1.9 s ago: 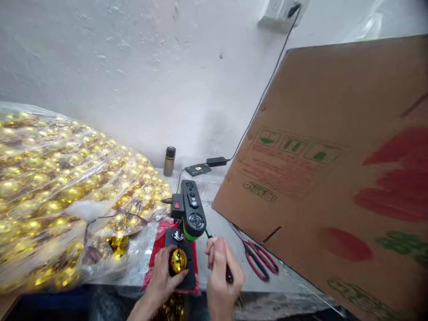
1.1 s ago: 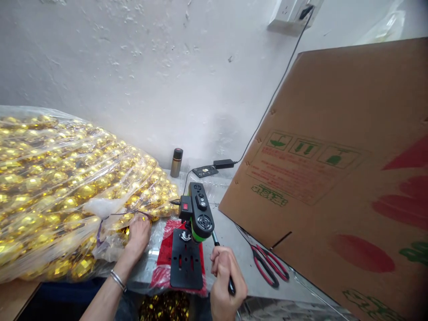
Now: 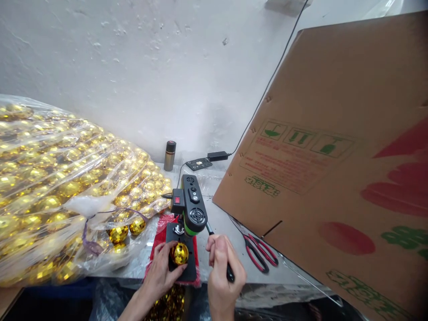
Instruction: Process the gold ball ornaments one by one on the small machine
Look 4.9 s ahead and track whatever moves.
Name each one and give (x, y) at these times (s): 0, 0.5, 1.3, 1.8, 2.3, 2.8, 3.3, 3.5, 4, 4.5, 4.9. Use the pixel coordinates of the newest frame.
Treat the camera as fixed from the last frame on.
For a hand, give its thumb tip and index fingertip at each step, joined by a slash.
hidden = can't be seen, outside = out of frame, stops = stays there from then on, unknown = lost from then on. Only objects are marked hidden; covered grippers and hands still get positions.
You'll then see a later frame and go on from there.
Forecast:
gold ball ornament: (180, 254) (182, 251) (182, 252) (183, 252) (178, 264) hidden hidden hidden hidden hidden hidden
gold ball ornament: hidden hidden hidden hidden hidden hidden (158, 239) (170, 243) (179, 248) (181, 250) (181, 251)
black-handled drill press lever: (223, 259) (219, 266) (214, 270) (210, 272) (223, 260) (216, 263) (223, 254) (223, 257) (221, 261) (220, 265) (214, 271)
left hand: (178, 263)/(176, 245) (179, 260)/(180, 241) (180, 262)/(181, 242) (180, 260)/(181, 243) (174, 278)/(176, 254) (141, 223)/(138, 220) (159, 242)/(157, 230) (170, 247)/(170, 231) (179, 255)/(177, 236) (181, 257)/(180, 240) (180, 259)/(181, 241)
right hand: (217, 240)/(206, 263) (212, 254)/(203, 272) (211, 265)/(198, 277) (210, 268)/(195, 277) (217, 242)/(206, 264) (211, 251)/(201, 268) (216, 234)/(206, 257) (216, 236)/(205, 257) (214, 242)/(204, 261) (214, 249)/(205, 270) (210, 264)/(198, 277)

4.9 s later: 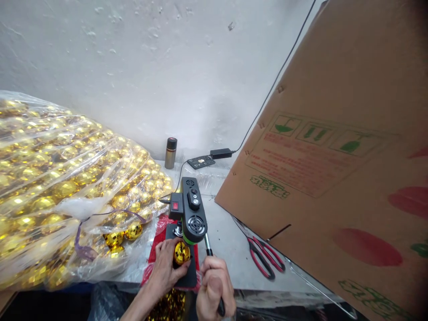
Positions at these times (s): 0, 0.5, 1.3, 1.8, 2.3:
gold ball ornament: (181, 253) (182, 254) (182, 253) (181, 252) (173, 290)
left hand: (180, 261)/(181, 243) (181, 260)/(181, 243) (182, 259)/(180, 241) (181, 257)/(179, 239) (160, 269)/(161, 249)
right hand: (210, 274)/(197, 287) (212, 276)/(198, 287) (213, 274)/(196, 284) (211, 276)/(195, 288) (215, 255)/(201, 273)

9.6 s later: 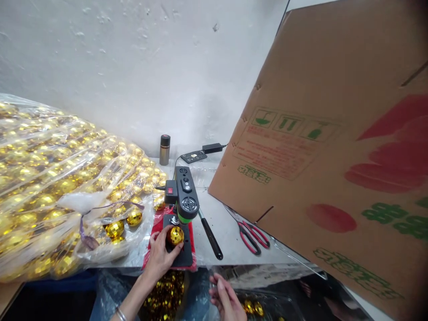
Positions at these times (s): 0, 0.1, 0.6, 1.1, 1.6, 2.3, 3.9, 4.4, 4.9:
gold ball ornament: (134, 217) (134, 217) (134, 217) (134, 217) (134, 217) (134, 217) (165, 231) (175, 241) (179, 239)
black-handled drill press lever: (213, 243) (213, 243) (214, 248) (209, 257) (210, 258) (205, 256) (215, 241) (213, 244) (214, 252)
left hand: (175, 243)/(171, 228) (176, 246)/(172, 230) (178, 248)/(174, 231) (178, 249)/(175, 233) (179, 250)/(176, 233) (180, 248)/(177, 232) (166, 227)/(166, 226) (175, 248)/(173, 232) (178, 246)/(177, 234)

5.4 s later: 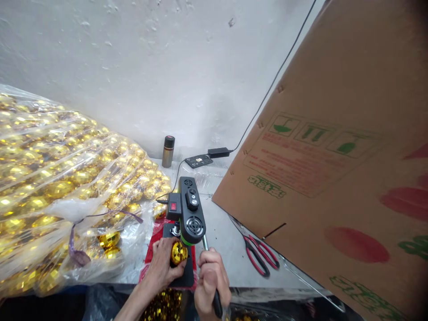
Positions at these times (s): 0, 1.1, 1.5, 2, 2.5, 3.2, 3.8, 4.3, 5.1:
gold ball ornament: hidden hidden hidden hidden (166, 239) (178, 250) stops
black-handled drill press lever: (212, 282) (207, 277) (223, 265) (217, 274) (222, 269) (220, 273) (213, 280) stops
left hand: (176, 262)/(178, 243) (178, 257)/(178, 241) (173, 273)/(175, 248) (164, 210)/(161, 205) (165, 236)/(163, 228) (178, 256)/(177, 239) stops
right hand: (208, 266)/(195, 281) (203, 269)/(190, 277) (214, 243)/(204, 267) (211, 252)/(197, 265) (214, 242)/(203, 268) (211, 247)/(200, 268) (208, 265)/(194, 279) (209, 266)/(194, 279) (208, 263)/(193, 275)

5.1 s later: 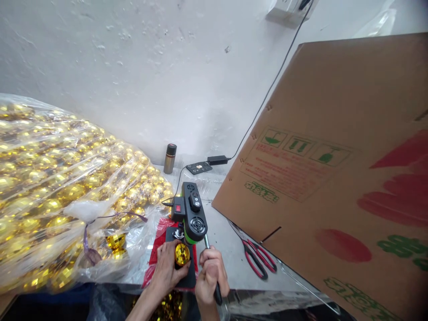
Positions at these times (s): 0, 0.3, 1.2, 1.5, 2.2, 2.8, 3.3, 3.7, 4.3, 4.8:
gold ball ornament: hidden hidden hidden hidden (161, 251) (166, 245) (179, 253) (182, 255) stops
black-handled drill press lever: (213, 276) (208, 276) (216, 271) (217, 271) (219, 269) (219, 268) (222, 268) (223, 271) (215, 276) (214, 276)
left hand: (181, 261)/(180, 243) (182, 260)/(179, 243) (171, 221)/(173, 215) unknown
right hand: (210, 261)/(197, 273) (204, 266)/(192, 275) (213, 252)/(200, 268) (213, 252)/(200, 267) (213, 246)/(201, 262) (213, 246)/(201, 261) (214, 243)/(201, 258) (216, 247)/(202, 263) (210, 263)/(198, 276) (210, 262)/(198, 276)

